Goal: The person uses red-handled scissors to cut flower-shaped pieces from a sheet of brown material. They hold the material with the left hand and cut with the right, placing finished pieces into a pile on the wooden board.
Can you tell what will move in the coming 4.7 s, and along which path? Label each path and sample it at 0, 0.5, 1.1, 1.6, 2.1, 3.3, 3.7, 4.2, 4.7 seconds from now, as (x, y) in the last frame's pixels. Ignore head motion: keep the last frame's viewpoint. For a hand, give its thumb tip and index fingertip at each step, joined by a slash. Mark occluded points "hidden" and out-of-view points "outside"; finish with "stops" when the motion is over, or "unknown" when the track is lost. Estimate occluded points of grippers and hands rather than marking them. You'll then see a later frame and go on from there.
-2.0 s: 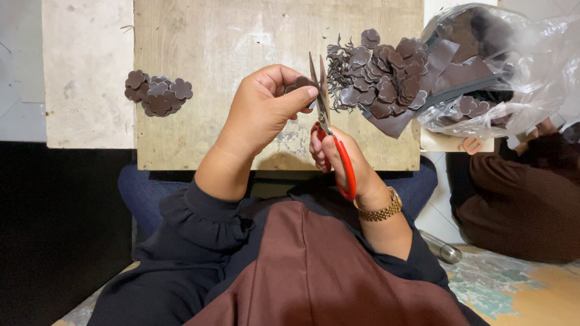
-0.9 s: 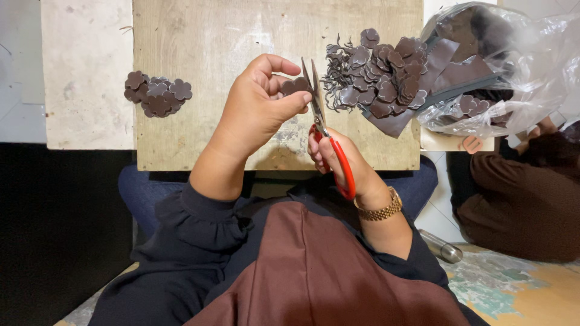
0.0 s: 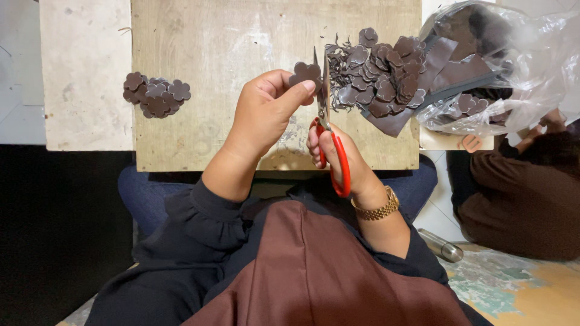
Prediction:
red-handled scissors: (325, 123) (326, 121) (325, 122) (325, 122) (322, 126) (321, 127) (320, 127) (321, 130) (317, 132)
brown flower-shaped piece: (305, 78) (306, 76) (309, 78) (307, 78) (302, 80) (300, 83) (300, 84) (298, 86) (297, 92)
left hand: (309, 85)/(308, 90) (308, 83)/(308, 90) (311, 85)/(314, 92) (309, 85)/(314, 92) (305, 86)/(307, 95) (303, 92)/(302, 101) (303, 93)/(302, 99) (302, 95)/(307, 98) (301, 100)/(302, 108)
right hand: (325, 131)/(315, 146) (327, 128)/(319, 146) (326, 132)/(313, 144) (324, 130)/(316, 145) (326, 136)/(312, 149) (324, 139)/(313, 152) stops

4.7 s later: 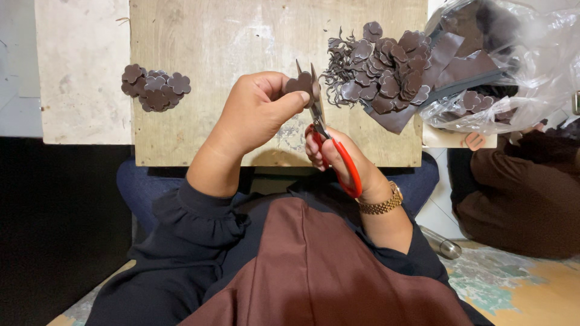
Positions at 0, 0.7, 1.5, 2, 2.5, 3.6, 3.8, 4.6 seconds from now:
brown flower-shaped piece: (300, 87) (302, 92) (307, 91) (315, 92) (315, 87) (316, 98) (316, 98) (309, 95)
left hand: (304, 95)/(305, 104) (304, 99)/(304, 108) (310, 99)/(309, 98) (316, 98)/(315, 100) (314, 93)/(317, 93) (316, 99)/(317, 97) (317, 98)/(317, 98) (310, 94)/(310, 91)
right hand: (328, 141)/(310, 150) (324, 149)/(308, 152) (330, 142)/(307, 146) (335, 142)/(306, 145) (340, 145)/(305, 147) (332, 138)/(310, 145) (330, 135)/(311, 142) (326, 134)/(317, 149)

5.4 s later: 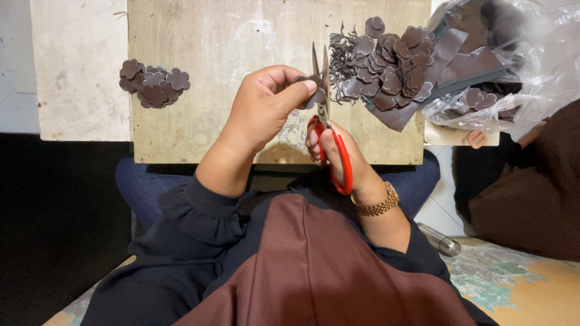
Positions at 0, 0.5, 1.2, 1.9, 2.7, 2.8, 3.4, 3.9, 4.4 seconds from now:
brown flower-shaped piece: (310, 91) (300, 85) (301, 84) (303, 82) (306, 80) (307, 80) (300, 78) (294, 79) (294, 76)
left hand: (310, 85)/(312, 88) (307, 90)/(306, 85) (305, 86)/(305, 90) (309, 81)/(308, 90) (310, 79)/(311, 86) (312, 79)/(312, 87) (306, 77)/(305, 84) (300, 79)/(300, 85) (301, 82)/(297, 79)
right hand: (328, 131)/(312, 144) (322, 130)/(316, 142) (322, 140)/(307, 144) (321, 136)/(303, 138) (325, 135)/(303, 137) (325, 136)/(301, 137) (323, 130)/(310, 145) stops

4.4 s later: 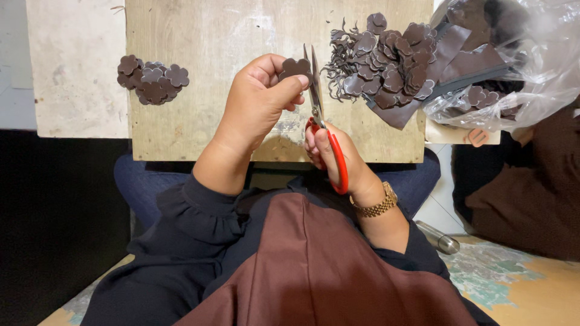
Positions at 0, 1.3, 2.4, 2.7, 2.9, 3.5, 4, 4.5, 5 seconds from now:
brown flower-shaped piece: (295, 73) (298, 73) (300, 76) (299, 76) (299, 76) (299, 80) (306, 84) (306, 83) (311, 83)
left hand: (303, 79)/(298, 76) (303, 82)/(297, 71) (303, 83)/(293, 64) (302, 85)/(292, 64) (301, 84)/(291, 63) (300, 88)/(280, 65) (305, 91)/(286, 78) (305, 90)/(293, 75) (311, 89)/(303, 81)
right hand: (321, 131)/(313, 148) (324, 133)/(310, 144) (321, 136)/(310, 145) (321, 137)/(314, 147) (321, 136)/(313, 148) (322, 140)/(311, 148) (324, 145)/(305, 143) (327, 142)/(309, 144) (330, 143)/(309, 144)

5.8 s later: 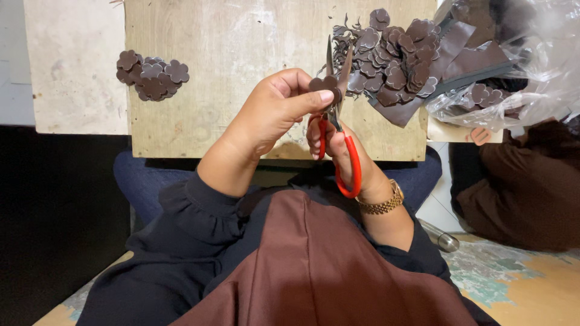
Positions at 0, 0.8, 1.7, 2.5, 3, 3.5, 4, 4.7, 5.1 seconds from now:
brown flower-shaped piece: (325, 90) (324, 95) (329, 88) (326, 89) (323, 88) (322, 87) (317, 80) (301, 86) (304, 84)
left hand: (326, 94)/(316, 98) (319, 90)/(315, 86) (324, 86)/(320, 86) (321, 84)/(317, 86) (315, 79)/(314, 83) (317, 79)/(315, 82) (313, 76)/(311, 75) (304, 81)/(300, 72) (309, 78)/(301, 66)
right hand: (343, 136)/(314, 141) (335, 136)/(306, 133) (332, 123)/(314, 130) (332, 127)/(315, 135) (335, 133)/(307, 137) (332, 131)/(309, 134) (332, 125)/(316, 137) (328, 143)/(308, 145) (324, 140)/(303, 134)

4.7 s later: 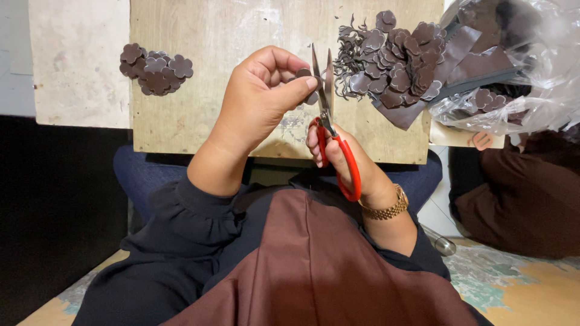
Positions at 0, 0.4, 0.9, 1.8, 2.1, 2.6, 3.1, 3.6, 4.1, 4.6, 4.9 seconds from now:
red-handled scissors: (327, 122) (326, 120) (327, 118) (326, 119) (324, 119) (322, 120) (322, 121) (323, 121) (341, 107) (365, 104) (370, 104)
brown flower-shaped piece: (307, 85) (310, 84) (313, 85) (310, 85) (302, 82) (295, 80) (297, 83) (298, 84) (296, 81) hidden hidden
left hand: (311, 81)/(306, 71) (315, 78)/(307, 65) (319, 78)/(308, 69) (315, 77)/(305, 68) (309, 76)/(297, 57) (303, 76)/(290, 50) (307, 80)/(291, 53) (306, 80)/(290, 54) (296, 78)/(297, 65) (183, 67)/(159, 54) (198, 68)/(98, 40)
right hand: (332, 143)/(311, 144) (328, 140)/(307, 133) (330, 140)/(306, 128) (329, 132)/(313, 145) (328, 134)/(317, 149) (324, 135)/(313, 149) (322, 136)/(313, 145) (323, 134)/(314, 146) (338, 117)/(328, 132) (366, 109)/(350, 124) (369, 109)/(353, 125)

